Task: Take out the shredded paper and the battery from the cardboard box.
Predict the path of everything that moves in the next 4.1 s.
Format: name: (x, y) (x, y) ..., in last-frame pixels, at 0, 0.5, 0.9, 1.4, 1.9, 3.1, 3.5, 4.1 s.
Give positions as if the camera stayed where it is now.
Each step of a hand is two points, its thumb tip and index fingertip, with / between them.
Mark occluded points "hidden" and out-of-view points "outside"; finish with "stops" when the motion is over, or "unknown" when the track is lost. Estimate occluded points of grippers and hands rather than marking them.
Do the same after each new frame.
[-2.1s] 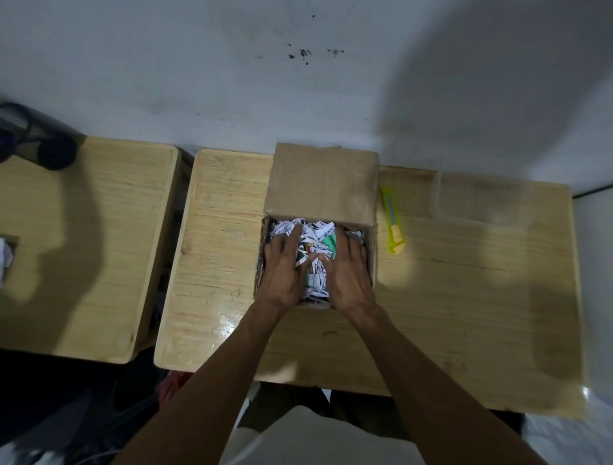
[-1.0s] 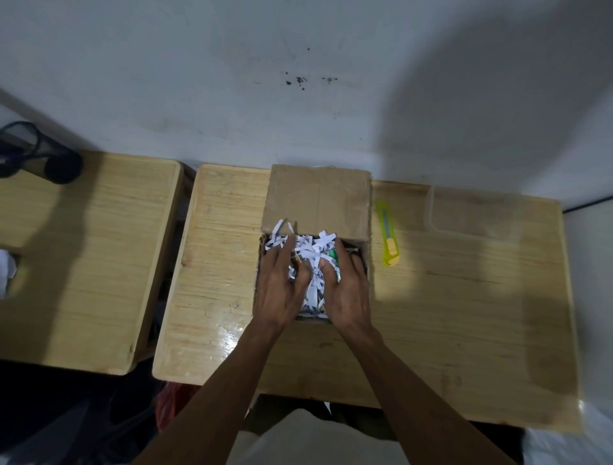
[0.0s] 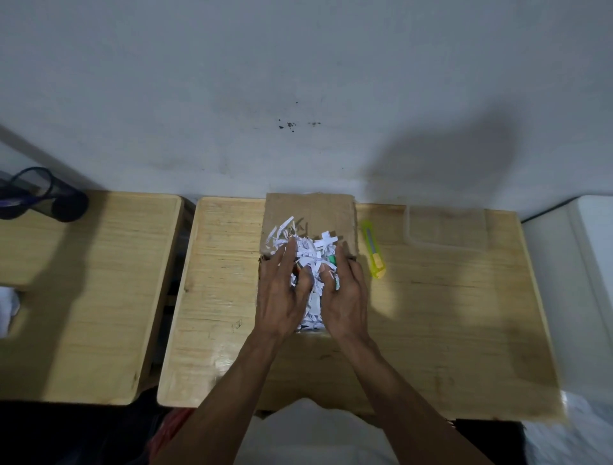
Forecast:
clump of white shredded paper: (309, 269) (388, 276) (482, 306) (460, 323) (446, 312) (460, 324) stops
green battery pack: (331, 259) (419, 273) (520, 302) (486, 314) (473, 310) (497, 327) stops
left hand: (301, 267)/(290, 240) (387, 277)/(373, 243) (497, 309)/(469, 270) (469, 319)/(449, 291) (452, 313)/(430, 291) (432, 327)/(412, 305) (466, 327)/(455, 301) (455, 330)/(447, 315)
right hand: (328, 265)/(340, 246) (414, 280)/(426, 255) (513, 310)/(524, 282) (484, 320)/(489, 297) (485, 327)/(483, 298) (517, 334)/(507, 318) (508, 326)/(502, 316) (489, 342)/(491, 321)

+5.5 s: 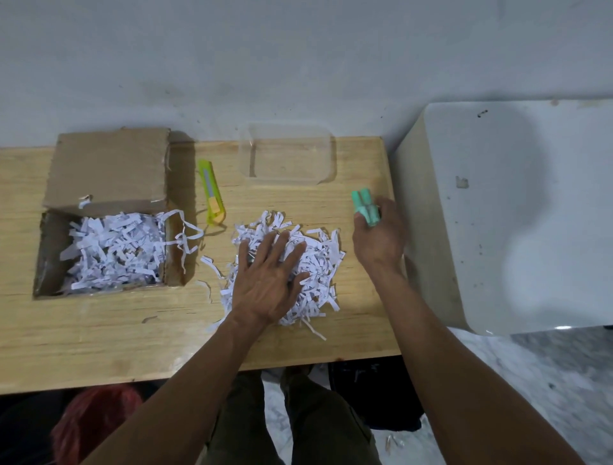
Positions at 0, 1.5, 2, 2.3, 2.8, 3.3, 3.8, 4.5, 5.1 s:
clump of white shredded paper: (287, 270) (267, 268) (274, 271) stops
green battery pack with red strip: (255, 282) (255, 282) (255, 282) (255, 282) (244, 277) (249, 274) (262, 272) (304, 213) (340, 196)
left hand: (304, 271)/(299, 243) (215, 282)/(218, 273) (243, 241)/(247, 241) (216, 244)/(225, 244) (227, 279)/(231, 257) (226, 286)/(222, 258) stops
right hand: (361, 214)/(371, 203) (321, 266)/(311, 246) (295, 260)/(278, 248) (321, 259)/(305, 250) (249, 285)/(255, 262) (247, 291)/(259, 252) (255, 277)/(264, 258) (318, 202)/(289, 208) (333, 200)/(343, 187)

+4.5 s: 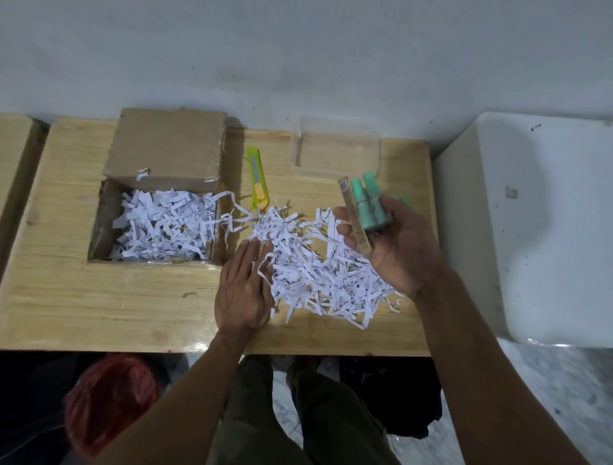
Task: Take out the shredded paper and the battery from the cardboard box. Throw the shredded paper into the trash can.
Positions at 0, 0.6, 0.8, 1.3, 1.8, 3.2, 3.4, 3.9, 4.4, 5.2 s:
clump of white shredded paper: (321, 267) (321, 267) (321, 267) (321, 267) (321, 267) (320, 268) (324, 269) (329, 240) (414, 272) (465, 433)
green battery pack with red strip: (366, 204) (392, 194) (380, 201) (382, 200) stops
left hand: (264, 271)/(264, 244) (265, 272)/(264, 245) (265, 273)/(264, 245) (267, 270)/(264, 243) (266, 271)/(265, 243) (304, 261)/(304, 238) (303, 257)/(298, 230) (286, 211)/(279, 178) (371, 191)/(380, 139) (522, 443)/(518, 409)
right hand: (379, 196)/(346, 199) (386, 197)/(395, 186) (371, 201)/(379, 197) (371, 200)/(398, 187) (374, 205)/(389, 196) (343, 281)/(350, 250) (336, 273)/(364, 243) (370, 234)/(392, 218) (543, 328)/(593, 315) outside

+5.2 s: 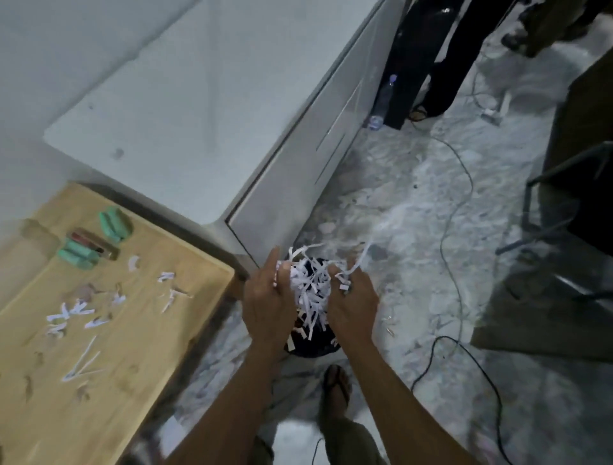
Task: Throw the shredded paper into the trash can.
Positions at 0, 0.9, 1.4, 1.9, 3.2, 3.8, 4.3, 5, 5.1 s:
clump of white shredded paper: (311, 288) (306, 311) stops
small bunch of paper scraps: (91, 312) (91, 312) (91, 312) (91, 312) (138, 328) (162, 328) (272, 282) hidden hidden
left hand: (283, 263)/(277, 247) (307, 282)/(298, 272) (189, 314)/(179, 289) (68, 409)/(19, 428) (77, 348)/(77, 329) (91, 353)/(102, 366) (218, 287)/(229, 299) (293, 283)/(285, 278) (293, 281)/(286, 275)
right hand: (336, 266)/(340, 262) (326, 287)/(335, 279) (248, 267)/(253, 245) (155, 299)/(172, 264) (101, 339)/(92, 321) (148, 315)/(150, 318) (285, 273)/(281, 276) (324, 282)/(329, 278) (322, 276)/(326, 272)

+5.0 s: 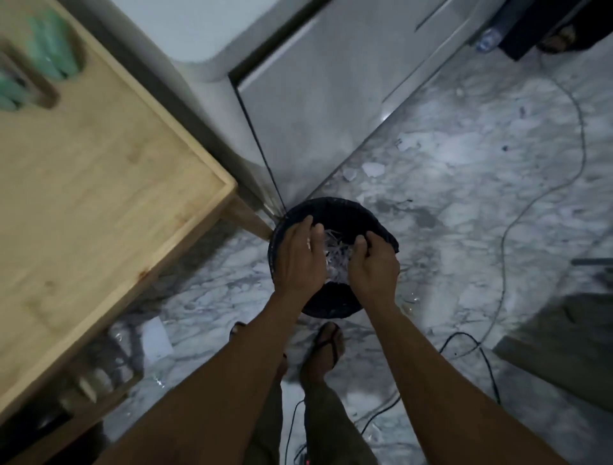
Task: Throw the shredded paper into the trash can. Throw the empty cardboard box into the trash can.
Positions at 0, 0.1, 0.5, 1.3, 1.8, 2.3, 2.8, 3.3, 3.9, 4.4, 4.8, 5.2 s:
single curved paper strip: outside outside outside outside outside outside (227, 231) hidden hidden hidden hidden hidden
left hand: (318, 225)/(308, 214) (320, 223)/(311, 210) (38, 220)/(72, 181) outside outside outside (100, 229)/(97, 176) (156, 206)/(147, 162) (115, 229)/(127, 201) outside outside outside
right hand: (362, 237)/(369, 232) (365, 229)/(371, 224) (227, 157)/(246, 147) outside outside outside (230, 233)/(235, 248) (328, 242)/(344, 236) (221, 224)/(238, 204) outside outside outside

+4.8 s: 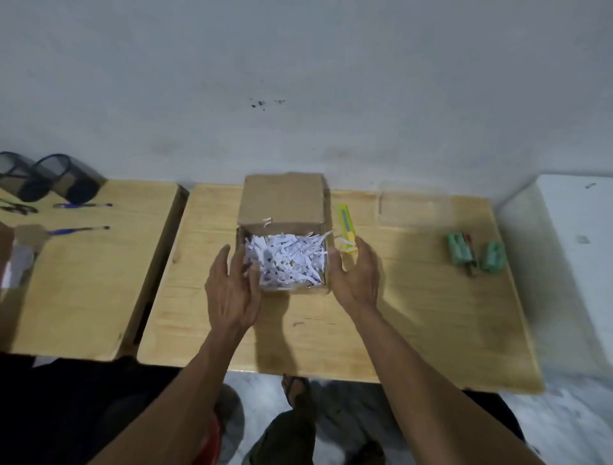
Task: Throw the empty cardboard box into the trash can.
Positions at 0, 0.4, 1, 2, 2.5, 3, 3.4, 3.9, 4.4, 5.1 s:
cardboard box: (284, 249) (284, 254) (280, 253) (285, 254) (286, 265) (287, 271) (286, 272) (285, 276) (352, 314) outside
left hand: (252, 264)/(241, 244) (243, 235)/(233, 227) (242, 233)/(245, 221) (218, 216)/(240, 214) (236, 225)/(253, 227) (249, 245)/(245, 231) (256, 253)/(239, 229) (255, 260)/(247, 246) (326, 299)/(318, 279) outside
right hand: (334, 250)/(357, 238) (312, 231)/(322, 229) (307, 228)/(299, 226) (341, 207)/(319, 210) (321, 217)/(314, 226) (317, 236)/(318, 225) (310, 256)/(323, 230) (312, 261)/(327, 239) (394, 319)/(417, 295) outside

